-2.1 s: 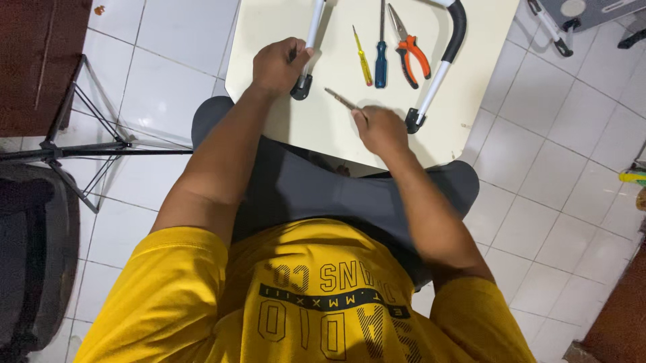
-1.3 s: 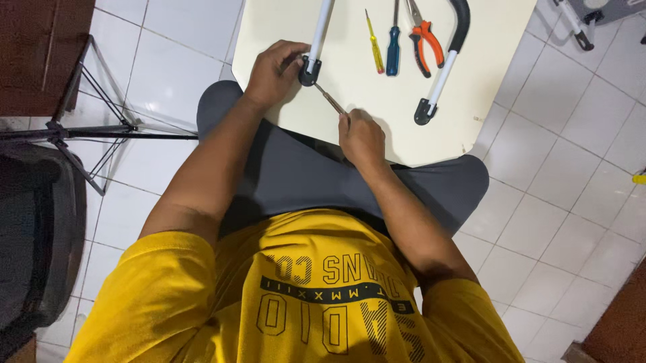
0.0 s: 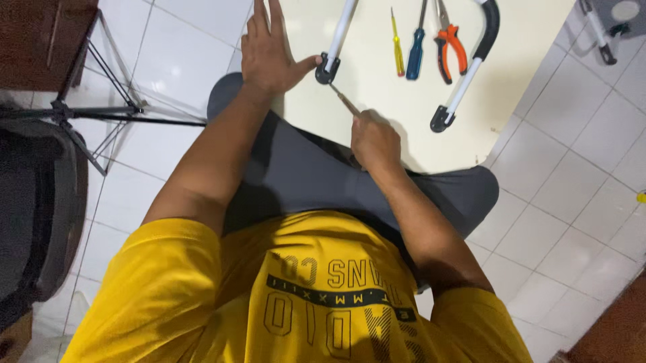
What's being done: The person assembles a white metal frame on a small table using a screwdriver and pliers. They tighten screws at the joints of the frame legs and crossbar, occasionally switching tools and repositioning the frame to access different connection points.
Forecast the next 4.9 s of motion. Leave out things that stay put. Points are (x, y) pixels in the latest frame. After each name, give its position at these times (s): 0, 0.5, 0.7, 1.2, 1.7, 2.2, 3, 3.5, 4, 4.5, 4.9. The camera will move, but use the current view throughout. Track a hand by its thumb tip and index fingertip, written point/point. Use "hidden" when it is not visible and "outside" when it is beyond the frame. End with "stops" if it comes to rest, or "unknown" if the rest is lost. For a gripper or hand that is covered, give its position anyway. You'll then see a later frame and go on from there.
right hand: (353, 119)/(361, 126) (351, 122)/(356, 126) (345, 122)/(348, 130) (354, 115)/(355, 123) (356, 114)/(364, 119) (359, 113)/(363, 128) (361, 110)/(366, 123) (361, 115)/(367, 122) (358, 118)/(366, 124) (352, 116)/(356, 128) (348, 116)/(352, 122)

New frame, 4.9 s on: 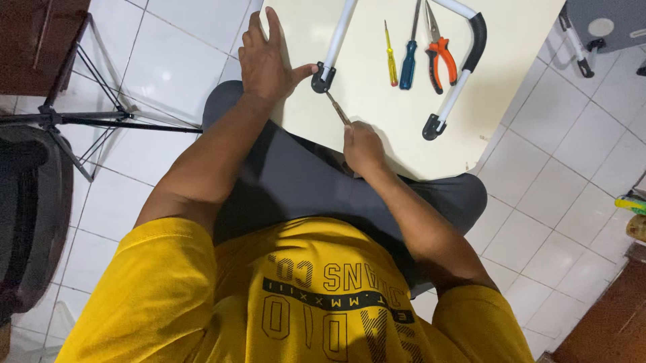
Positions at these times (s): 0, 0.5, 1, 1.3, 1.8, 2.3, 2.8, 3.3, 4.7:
clear-handled screwdriver: (343, 117) (345, 112) (396, 68) (410, 73) stops
blue-handled screwdriver: (412, 45) (412, 45) (412, 45) (412, 45) (412, 45) (410, 49) (415, 76) (343, 79) (333, 71)
left hand: (315, 73)/(265, 10) (313, 73)/(266, 11) (308, 53)/(269, 9) (308, 56)/(271, 10) (305, 55)/(270, 12) (306, 55)/(270, 13) (299, 66)/(314, 53) (298, 86)/(262, 22) (303, 84)/(264, 18)
right hand: (345, 124)/(348, 130) (351, 125)/(355, 138) (401, 110)/(410, 84) (434, 103)/(449, 84) (423, 111)/(436, 98) (396, 71)/(410, 63) (406, 79)/(413, 69) (346, 85)/(356, 76) (338, 66)/(355, 74)

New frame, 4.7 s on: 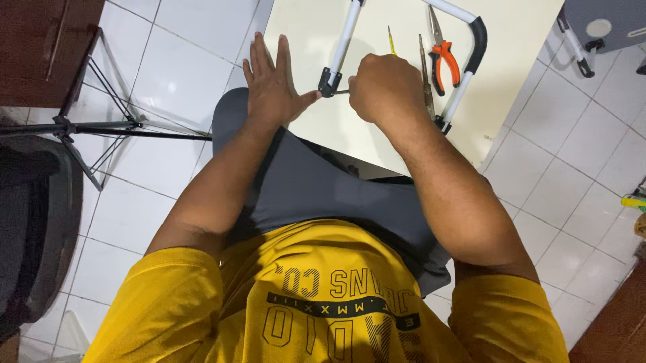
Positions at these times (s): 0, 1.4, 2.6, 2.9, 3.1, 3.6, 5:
blue-handled screwdriver: (350, 91) hidden (398, 116) (401, 122) (404, 134) (496, 155) (471, 158)
left hand: (318, 98)/(278, 35) (384, 78)/(385, 55) (337, 106)/(322, 67) (326, 110)/(303, 59) (328, 114)/(302, 58) (389, 169)/(404, 127) (376, 166)/(404, 140)
right hand: (354, 83)/(371, 89) (321, 110)/(329, 94) (379, 114)/(375, 116) (391, 125)/(400, 117) (391, 133)/(399, 124) (487, 152)/(494, 147) (468, 162)/(467, 150)

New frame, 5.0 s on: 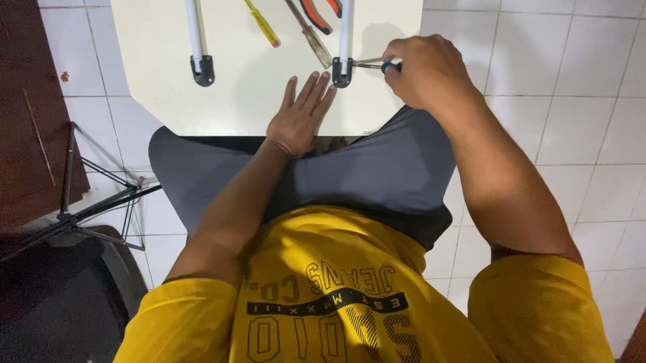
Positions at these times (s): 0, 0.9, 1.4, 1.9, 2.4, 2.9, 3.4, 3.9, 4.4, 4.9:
blue-handled screwdriver: (386, 67) (358, 78) (353, 78) (348, 78) hidden hidden hidden (402, 72) (287, 22) (286, 18)
left hand: (320, 123)/(332, 84) (322, 120)/(336, 86) (333, 131)/(333, 81) (362, 22)/outside (423, 12)/outside (423, 36)/(400, 22) (421, 24)/(383, 56) (265, 75)/(224, 39) (245, 79)/(198, 52) (244, 80)/(199, 54)
right hand: (392, 72)/(387, 60) (381, 82)/(376, 76) (375, 75)/(373, 70) (370, 75)/(375, 71) (353, 59)/(354, 36) (340, 65)/(349, 33) (361, 32)/(341, 27) (392, 47)/(389, 59) (299, 44)/(298, 3) (275, 39)/(285, 21)

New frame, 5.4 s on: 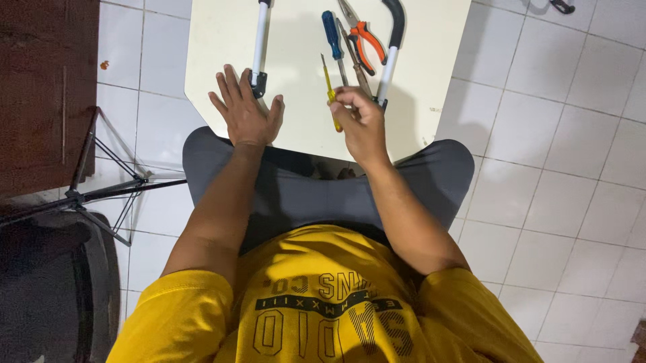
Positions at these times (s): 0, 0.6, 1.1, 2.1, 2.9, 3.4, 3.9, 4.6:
small yellow screwdriver: (331, 94) (404, 128) (391, 119) hidden hidden hidden (386, 120) (356, 147)
right hand: (334, 106)/(332, 105) (405, 132)/(407, 132) (396, 120)/(403, 123) (398, 118)/(403, 119) (399, 118)/(400, 116) (398, 119)/(397, 112) (400, 124)/(403, 123) (354, 153)/(350, 144)

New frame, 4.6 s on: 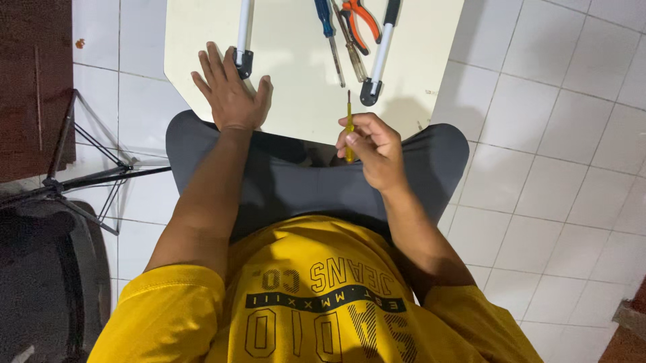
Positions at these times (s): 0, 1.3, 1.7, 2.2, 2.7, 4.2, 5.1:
small yellow screwdriver: (349, 127) (347, 137) (344, 123) (335, 74) (322, 57) stops
right hand: (346, 134)/(342, 124) (357, 136)/(337, 132) (347, 128)/(338, 121) (341, 104)/(330, 87) (339, 97)/(342, 72) (336, 101)/(340, 76) (337, 53)/(351, 12)

